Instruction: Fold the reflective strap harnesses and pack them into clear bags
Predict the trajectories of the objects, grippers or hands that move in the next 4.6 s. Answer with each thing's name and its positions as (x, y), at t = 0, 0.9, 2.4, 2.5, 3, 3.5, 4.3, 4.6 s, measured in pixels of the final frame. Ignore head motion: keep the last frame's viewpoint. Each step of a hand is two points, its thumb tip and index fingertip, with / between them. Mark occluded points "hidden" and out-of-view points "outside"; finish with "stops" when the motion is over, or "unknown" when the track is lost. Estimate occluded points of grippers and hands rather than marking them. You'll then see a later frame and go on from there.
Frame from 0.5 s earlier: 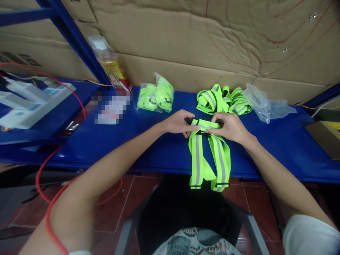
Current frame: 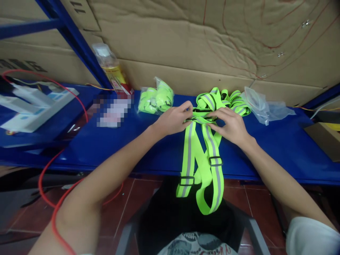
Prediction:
neon green reflective strap harness: (203, 142) (202, 140) (198, 141) (198, 142) (195, 142) (193, 143) (193, 135) (196, 133)
left hand: (189, 120)/(188, 120) (193, 124)/(190, 119) (192, 120)/(196, 120) (191, 120)/(197, 120) (187, 124)/(192, 124) (187, 131)/(192, 127) (197, 115)/(198, 111) (203, 121)/(206, 113)
right hand: (208, 123)/(206, 117) (207, 124)/(204, 118) (205, 130)/(204, 116) (205, 129)/(205, 114) (205, 131)/(206, 119) (204, 132)/(205, 115) (204, 121)/(213, 106) (205, 121)/(211, 106)

